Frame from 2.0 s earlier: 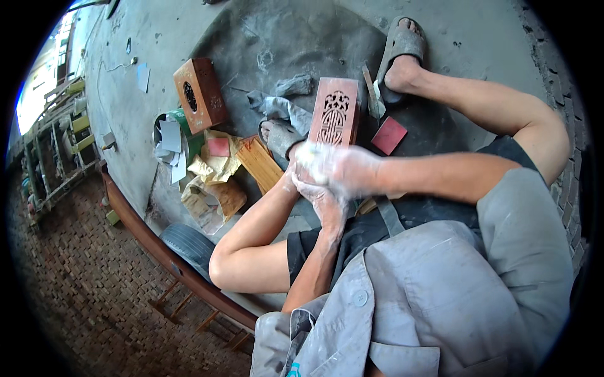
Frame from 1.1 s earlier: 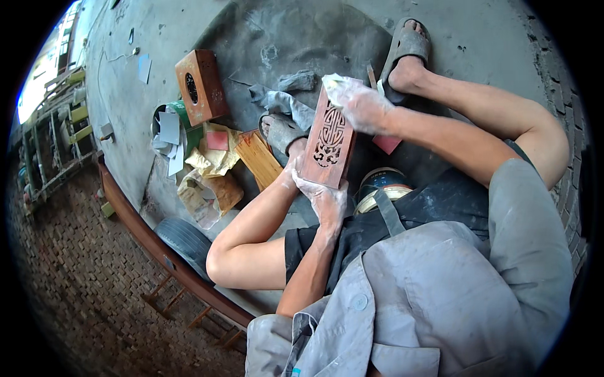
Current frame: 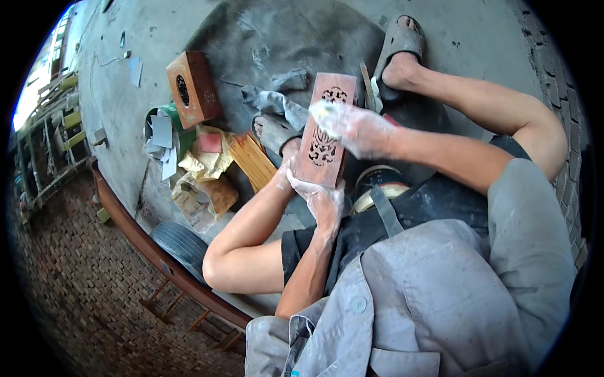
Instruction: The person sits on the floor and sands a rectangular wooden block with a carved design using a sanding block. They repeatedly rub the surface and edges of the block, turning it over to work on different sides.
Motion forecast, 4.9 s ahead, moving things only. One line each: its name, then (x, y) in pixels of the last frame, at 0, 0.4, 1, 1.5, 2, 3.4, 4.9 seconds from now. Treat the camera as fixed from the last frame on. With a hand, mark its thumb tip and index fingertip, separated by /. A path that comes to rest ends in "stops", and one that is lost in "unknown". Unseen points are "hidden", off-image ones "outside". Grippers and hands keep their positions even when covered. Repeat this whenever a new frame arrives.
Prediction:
carved wooden tissue box: (327, 129) (322, 132) (327, 128) (324, 128) (331, 115) (333, 116) (326, 125)
folded pale sandpaper sheet: (323, 114) (317, 154) (337, 86) (324, 184) (334, 166) (303, 163) (315, 76)
left hand: (338, 180)/(322, 160) (337, 179)/(326, 161) (339, 179)/(317, 159) (341, 180)/(318, 162) (340, 162)/(293, 155) (343, 162)/(302, 153) (339, 172)/(317, 152)
right hand: (340, 148)/(319, 129) (340, 165)/(322, 146) (346, 119)/(329, 98) (351, 188)/(328, 172) (349, 190)/(326, 169) (322, 169)/(299, 157) (315, 88)/(313, 75)

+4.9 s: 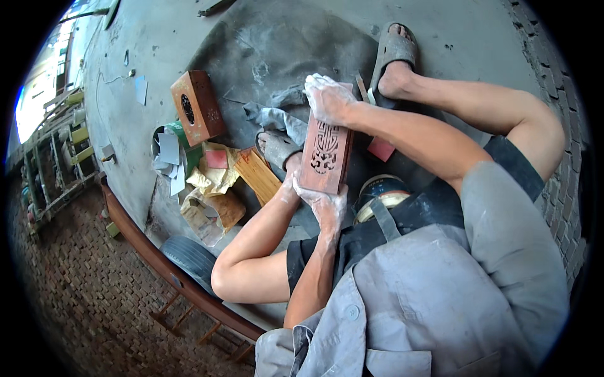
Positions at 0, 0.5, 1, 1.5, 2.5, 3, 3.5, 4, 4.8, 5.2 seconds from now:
carved wooden tissue box: (327, 138) (333, 134) (328, 135) (328, 132) (336, 125) (333, 127) (338, 122) stops
folded pale sandpaper sheet: (314, 90) (328, 84) (318, 107) (325, 81) (335, 129) (329, 134) (325, 170) (329, 147) (332, 126) (327, 161)
left hand: (342, 183)/(320, 164) (345, 184)/(311, 166) (340, 178)/(323, 165) (339, 182)/(329, 164) (342, 179)/(319, 161) (348, 179)/(304, 168) (350, 176)/(306, 167) (352, 166)/(303, 169) (349, 163)/(302, 167) (353, 173)/(304, 171)
right hand: (315, 101)/(313, 89) (327, 93)/(325, 85) (324, 127)/(314, 110) (326, 101)/(320, 88) (346, 150)/(327, 132) (344, 165)/(325, 147) (338, 187)/(321, 163) (344, 171)/(328, 150) (343, 159)/(327, 136) (341, 180)/(324, 157)

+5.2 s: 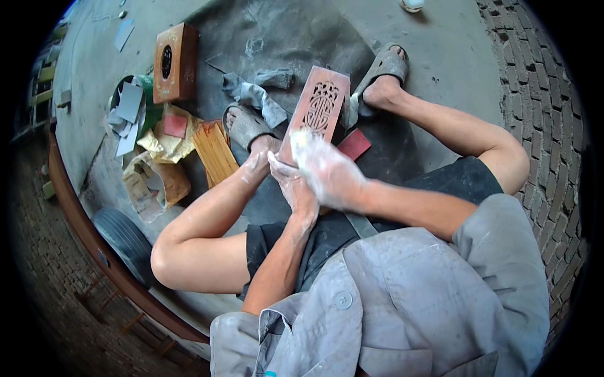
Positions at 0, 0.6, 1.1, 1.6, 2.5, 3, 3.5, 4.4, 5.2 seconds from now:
carved wooden tissue box: (316, 114) (308, 119) (306, 123) (308, 121) (307, 121) (317, 117) (318, 111) (293, 112) (341, 177)
folded pale sandpaper sheet: (303, 146) (309, 111) (297, 158) (334, 80) (283, 132) (302, 101) (295, 127) (367, 123) (403, 83)
left hand: (317, 168)/(270, 154) (317, 170)/(279, 148) (309, 175)/(290, 151) (311, 178)/(284, 152) (317, 172)/(272, 152) (321, 166)/(275, 151) (321, 166)/(278, 144) (279, 149)/(269, 141) (298, 261)/(266, 205)
right hand: (312, 169)/(301, 142) (311, 141)/(305, 115) (309, 172)/(297, 147) (329, 113)/(324, 93) (304, 145)/(288, 129) (306, 141)/(292, 122) (307, 138)/(294, 124) (378, 124)/(360, 126) (417, 91)/(375, 91)

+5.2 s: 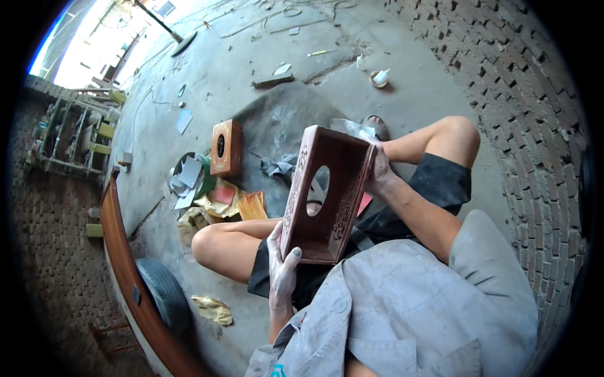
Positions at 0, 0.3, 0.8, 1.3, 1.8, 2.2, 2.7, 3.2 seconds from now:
carved wooden tissue box: (327, 193) (325, 199) (305, 210) (299, 224) (300, 221) (294, 221) (299, 221) (292, 239)
folded pale sandpaper sheet: (354, 131) (353, 127) (320, 134) (355, 184) (341, 233) (343, 154) (319, 212) (312, 227)
left hand: (301, 249)/(283, 221) (313, 256)/(277, 227) (293, 255)/(267, 236) (299, 248)/(279, 235) (302, 252)/(283, 233) (315, 256)/(278, 244) (328, 256)/(266, 254) (321, 271)/(256, 281)
right hand: (365, 133)/(339, 141) (381, 138)/(338, 140) (329, 138)/(310, 144) (366, 177)/(328, 172) (361, 227)/(332, 232) (354, 150)/(329, 136) (335, 216)/(305, 210) (327, 233)/(298, 228)

